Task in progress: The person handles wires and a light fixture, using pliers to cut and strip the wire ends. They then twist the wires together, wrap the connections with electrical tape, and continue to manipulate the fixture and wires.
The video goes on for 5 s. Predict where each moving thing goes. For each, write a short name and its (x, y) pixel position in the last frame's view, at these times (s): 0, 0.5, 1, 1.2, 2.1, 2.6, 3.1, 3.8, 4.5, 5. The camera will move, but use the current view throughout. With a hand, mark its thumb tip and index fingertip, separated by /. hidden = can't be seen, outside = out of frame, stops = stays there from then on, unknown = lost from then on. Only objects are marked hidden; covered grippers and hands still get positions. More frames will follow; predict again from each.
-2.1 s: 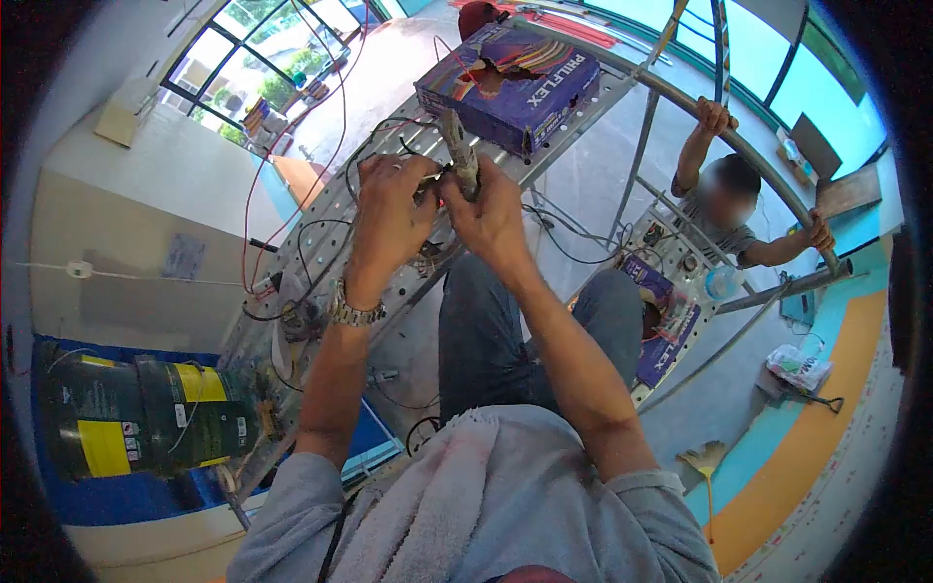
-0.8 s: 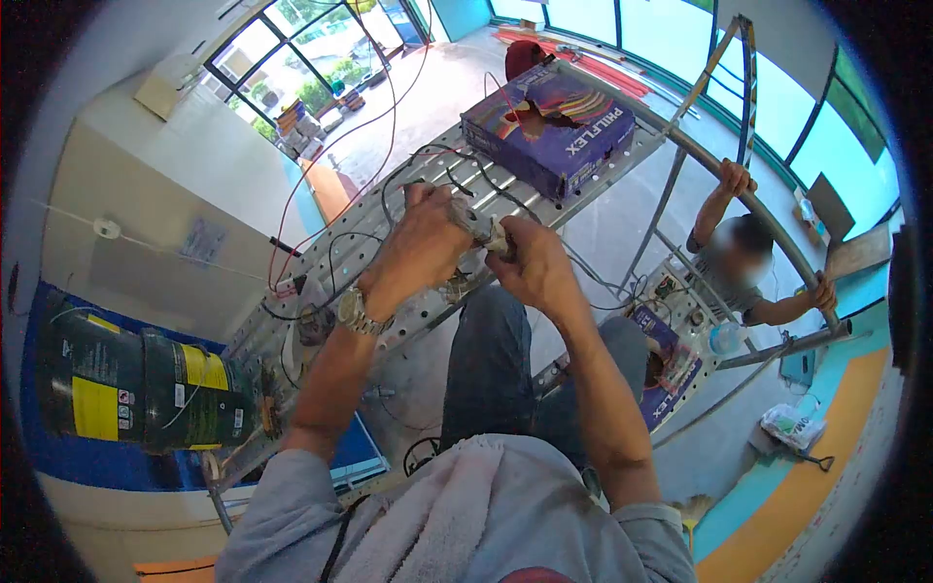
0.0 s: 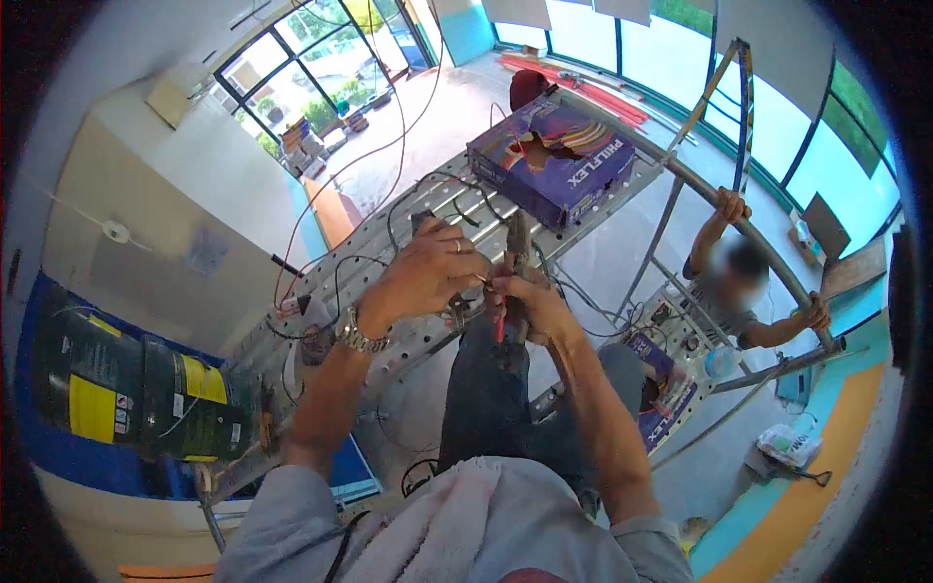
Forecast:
red-handled pliers: (513, 262) (514, 262) (513, 262) (526, 254) (583, 335) (579, 374) (580, 374) (578, 375) (579, 359) (614, 395)
short yellow wire piece: (483, 281) (475, 275) (481, 279) (484, 264) (481, 232) (488, 226) (485, 223) (488, 226) (483, 220) (484, 218)
left hand: (474, 286)/(475, 276) (473, 285)/(474, 277) (479, 283)/(478, 274) (482, 272)/(479, 267) (482, 237)/(477, 232) (485, 232)/(480, 230) (483, 234)/(483, 221) (483, 236)/(485, 226) (474, 227)/(473, 229) (477, 227)/(476, 230)
right hand: (495, 281)/(491, 282) (492, 279)/(495, 277) (494, 280)/(497, 276) (499, 267)/(500, 269) (566, 345)/(568, 327) (568, 374)/(569, 369) (570, 370)/(573, 370) (570, 369)/(571, 370) (561, 378)/(577, 366) (601, 408)/(623, 392)

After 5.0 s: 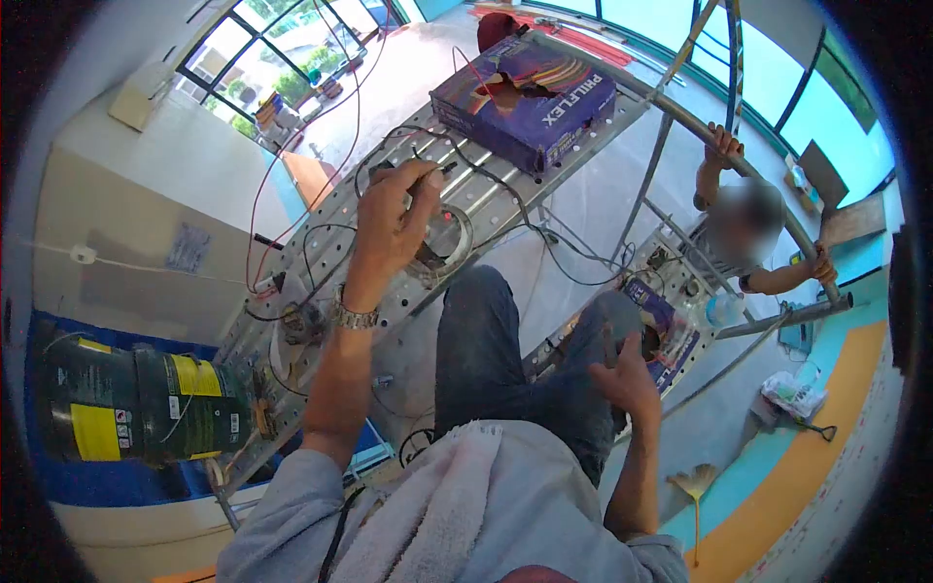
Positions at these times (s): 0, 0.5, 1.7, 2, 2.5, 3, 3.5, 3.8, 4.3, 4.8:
red-handled pliers: (611, 350) (516, 274) (479, 221) (479, 224) (481, 226) (508, 195) (496, 153) (490, 150) (494, 156) (493, 159)
short yellow wire piece: (443, 168) (443, 169) (440, 171) (440, 173) (440, 174) (447, 196) (445, 185) (443, 184) (452, 182) (452, 185)
left hand: (435, 178)/(436, 182) (438, 180)/(439, 186) (437, 180)/(439, 172) (433, 181)/(434, 186) (434, 178)/(434, 192) (434, 195)/(435, 203) (436, 183)/(437, 202) (445, 188)/(443, 189) stops
right hand: (596, 364)/(620, 346) (512, 327)/(513, 296) (478, 270)/(495, 235) (485, 265)/(496, 237) (484, 261)/(491, 244) (499, 229)/(510, 222) (464, 197)/(467, 178) (457, 188)/(464, 185) (462, 189)/(467, 189) (463, 193)/(467, 191)

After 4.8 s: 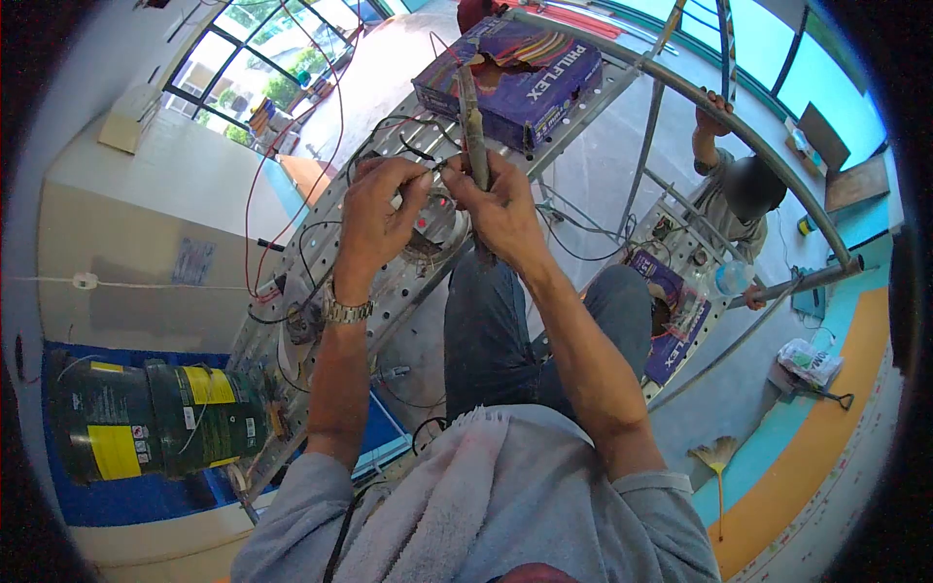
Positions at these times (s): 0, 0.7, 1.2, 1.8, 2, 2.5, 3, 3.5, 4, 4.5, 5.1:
red-handled pliers: (474, 138) (476, 130) (488, 157) (479, 153) (459, 167) (499, 126) (554, 191) (573, 241) (465, 167) (471, 171) (470, 180)
short yellow wire piece: (434, 169) (439, 178) (440, 179) (442, 170) (430, 177) (428, 192) (416, 161) (419, 173) (426, 183) (437, 169) (442, 177)
left hand: (427, 178)/(422, 172) (428, 187)/(421, 184) (425, 174)/(421, 173) (428, 176)/(425, 173) (422, 171)/(419, 171) (417, 191)/(415, 193) (412, 168)/(414, 155) (417, 167)/(413, 164) (426, 177)/(419, 171) (423, 176)/(422, 173) (429, 183)/(427, 178)
right hand: (447, 176)/(452, 174) (465, 170)/(470, 156) (466, 209)/(469, 199) (450, 179)/(450, 184) (438, 183)/(433, 193) (471, 149)/(488, 143) (534, 224)/(545, 212) (551, 262)/(556, 263) (421, 209)/(444, 205) (454, 186)/(447, 196) (458, 191)/(450, 204)

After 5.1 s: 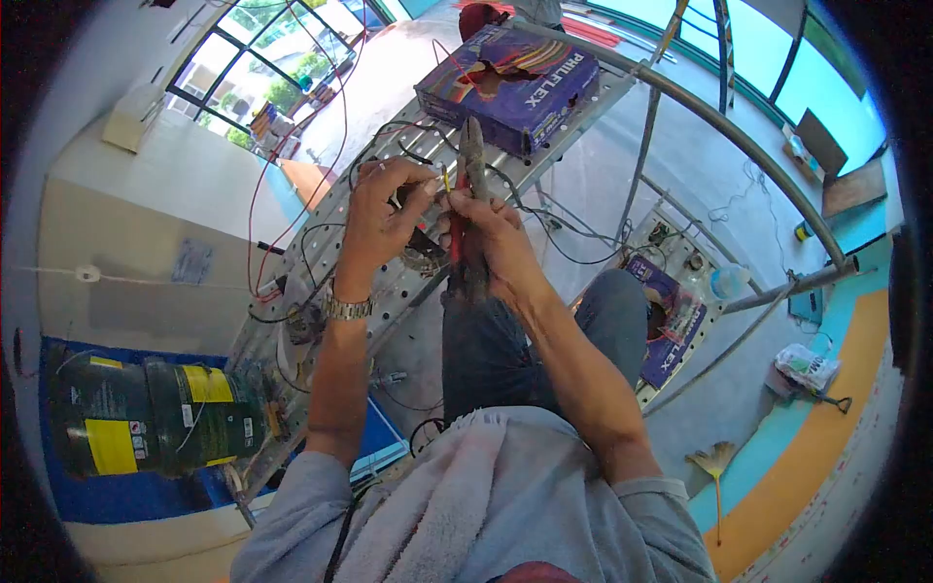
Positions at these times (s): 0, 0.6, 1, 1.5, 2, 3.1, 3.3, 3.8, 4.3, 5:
red-handled pliers: (469, 182) (501, 202) (486, 219) (490, 251) (481, 243) (476, 226) (489, 236) (492, 224) (511, 266) (486, 222)
short yellow wire piece: (443, 179) (442, 175) (442, 173) (456, 216) (448, 196) (442, 172) (458, 191) (452, 191) (478, 225) (450, 176)
right hand: (458, 193)/(450, 205) (499, 249)/(512, 211) (491, 264)/(506, 232) (500, 302)/(506, 300) (475, 280)/(480, 293) (477, 268)/(486, 253) (497, 269)/(480, 276) (497, 257)/(509, 239) (525, 291)/(506, 302) (493, 260)/(501, 240)

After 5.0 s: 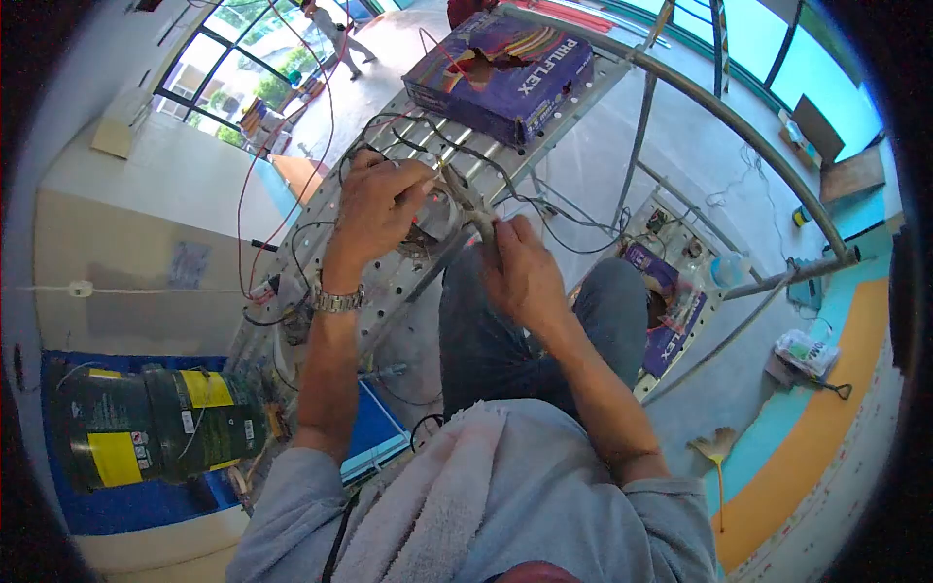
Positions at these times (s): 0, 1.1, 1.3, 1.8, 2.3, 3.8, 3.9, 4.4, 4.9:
red-handled pliers: (480, 216) (561, 269) (558, 258) (549, 265) (573, 260) (523, 224) (503, 198) (448, 152) (530, 208)
short yellow wire piece: (440, 169) (553, 233) (547, 223) hidden hidden hidden hidden hidden hidden
round light fixture with bracket: (429, 223) (429, 223) (429, 223) (429, 223) (429, 223) (429, 223) (429, 223) (391, 228) (395, 224)
long black cable: (496, 168) (496, 168) (496, 168) (496, 168) (496, 168) (496, 168) (496, 168) (496, 168) (427, 118)
left hand: (426, 184)/(428, 180) (426, 157)/(433, 144) (427, 155)/(434, 138) (433, 160)/(427, 134) (499, 325)/(505, 307) (404, 131)/(392, 134) (405, 129)/(399, 133) (397, 134)/(399, 135) (392, 136)/(396, 135)
right hand: (488, 255)/(496, 234) (557, 310)/(554, 302) (550, 298)/(547, 288) (543, 304)/(537, 284) (556, 299)/(549, 284) (516, 270)/(528, 255) (502, 243)/(513, 223) (465, 191)/(463, 164) (411, 133)/(414, 136)

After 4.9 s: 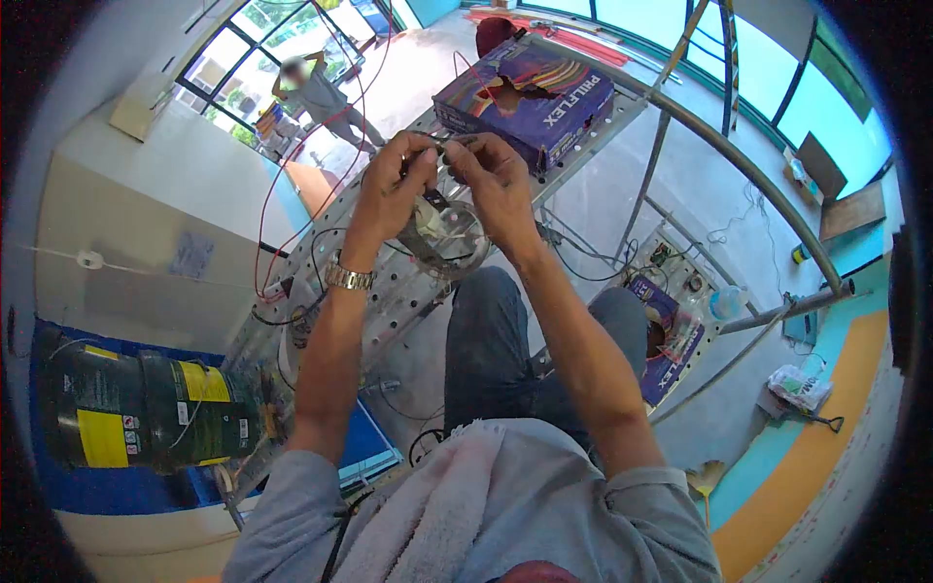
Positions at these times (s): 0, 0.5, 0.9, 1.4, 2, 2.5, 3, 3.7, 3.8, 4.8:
long black cable: (464, 140) (463, 140) (464, 144) (467, 137) (469, 138) (477, 142) stops
left hand: (430, 152)/(433, 152) (439, 156)/(434, 158) (443, 155)/(439, 157) (446, 150)/(443, 158) (446, 155)/(446, 158) (457, 158)/(453, 158) (458, 163)/(449, 160) stops
right hand: (449, 152)/(450, 155) (458, 154)/(457, 152) (464, 154)/(459, 154) (468, 147)/(460, 151) (473, 148)/(471, 154) (480, 159)/(478, 151) (495, 151)/(490, 148) (490, 155)/(488, 150) (489, 157)/(487, 149) (484, 160)/(482, 160)

